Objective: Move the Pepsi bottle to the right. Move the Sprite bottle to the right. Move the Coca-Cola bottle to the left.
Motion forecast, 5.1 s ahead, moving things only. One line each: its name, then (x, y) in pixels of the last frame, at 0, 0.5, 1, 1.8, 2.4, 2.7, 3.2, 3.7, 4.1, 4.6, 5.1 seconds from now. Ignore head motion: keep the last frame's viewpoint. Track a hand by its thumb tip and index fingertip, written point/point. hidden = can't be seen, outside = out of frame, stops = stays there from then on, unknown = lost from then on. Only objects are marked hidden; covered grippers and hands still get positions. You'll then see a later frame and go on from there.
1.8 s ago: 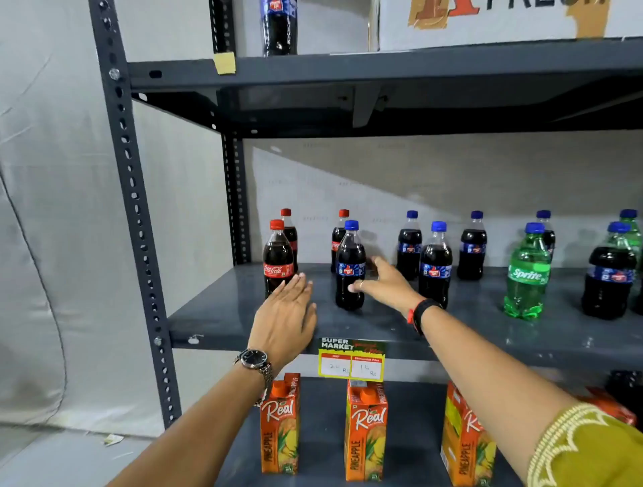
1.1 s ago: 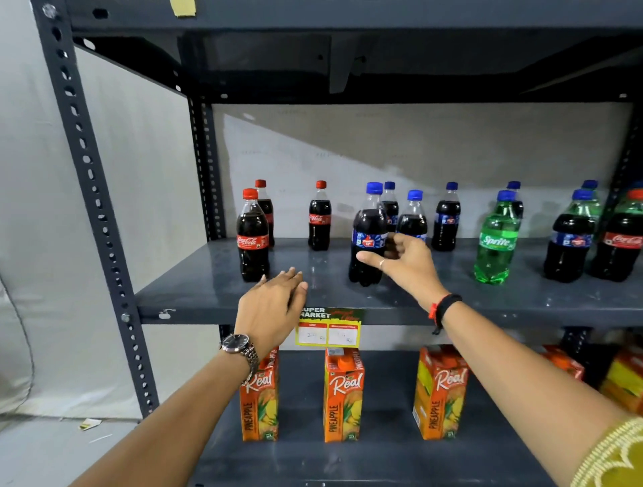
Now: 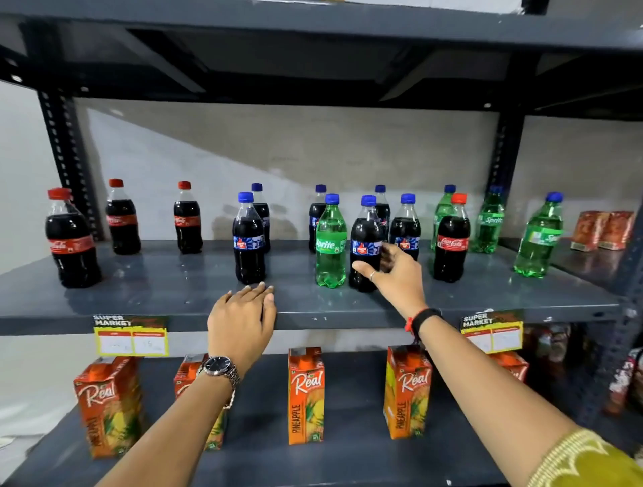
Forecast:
green Sprite bottle: (331, 244) (331, 244) (330, 243) (535, 250) (500, 242) stops
red-capped Coca-Cola bottle: (452, 242) (452, 242) (452, 242) (452, 242) (452, 242) (452, 242) (453, 241) (436, 229) (246, 240) (143, 243) (153, 244)
left hand: (269, 297)/(268, 298) (267, 299)/(267, 299) (267, 300)/(268, 302) (355, 299)/(331, 288) (357, 299)/(331, 290) (357, 300)/(333, 291) (357, 301)/(332, 290) (250, 309)/(244, 297) (105, 316)/(113, 305) (51, 315)/(77, 296) (53, 314)/(77, 293)
right hand: (354, 263)/(377, 243) (335, 212)/(336, 191) (350, 203)/(331, 190) (560, 208)/(531, 199) (520, 205)/(496, 197) (510, 209)/(495, 196) (461, 207)/(452, 194) (426, 182)/(420, 167) (233, 190)/(228, 176) (133, 201)/(128, 191) (137, 205)/(151, 185)

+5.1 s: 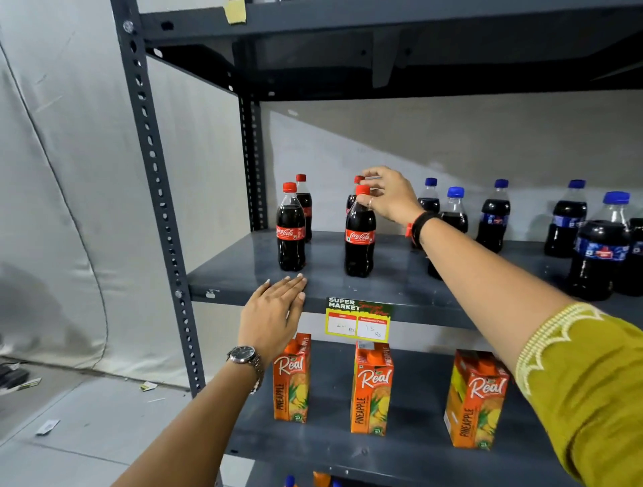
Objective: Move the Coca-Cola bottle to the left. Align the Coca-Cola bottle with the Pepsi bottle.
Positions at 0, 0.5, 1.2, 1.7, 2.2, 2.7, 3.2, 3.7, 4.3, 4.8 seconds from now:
blue-capped dark cola bottle: (600, 249) (600, 249) (600, 249) (600, 249) (600, 249) (592, 247) (535, 241) stops
blue-capped dark cola bottle: (451, 226) (451, 226) (451, 226) (451, 226) (451, 226) (448, 236) stops
left hand: (302, 293)/(305, 276) (303, 256)/(268, 241) (306, 259)/(283, 251) (271, 243)/(261, 233) (414, 243)/(414, 230) (460, 268)/(429, 249) (457, 270)/(428, 250) (461, 275)/(430, 257) (465, 273)/(419, 247) (555, 289)/(562, 272)
right hand: (358, 198)/(364, 179) (339, 250)/(369, 238) (348, 272)/(368, 250) (399, 250)/(413, 238) (579, 251)/(603, 237) (582, 277)/(606, 260) (528, 273)/(539, 253) (528, 286)/(541, 261) (528, 283)/(545, 259) outside

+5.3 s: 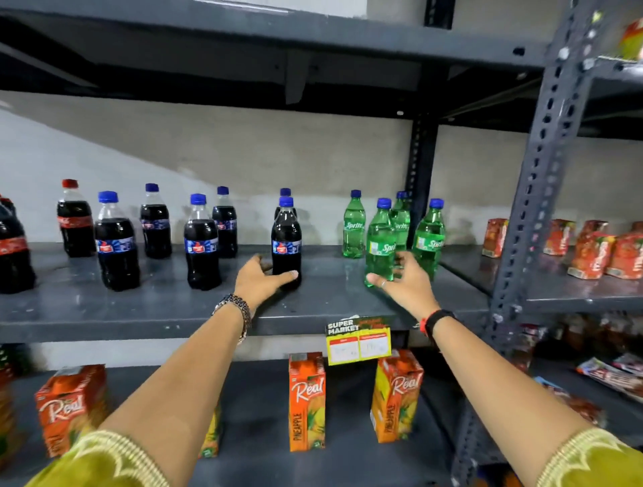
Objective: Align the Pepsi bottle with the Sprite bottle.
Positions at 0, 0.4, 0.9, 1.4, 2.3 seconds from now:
green Sprite bottle: (381, 246) (368, 245) stops
left hand: (298, 275)/(264, 257) (305, 280)/(281, 268) (299, 287)/(278, 267) (299, 285)/(278, 265) (298, 281)/(269, 256)
right hand: (366, 276)/(393, 254) (355, 274)/(377, 257) stops

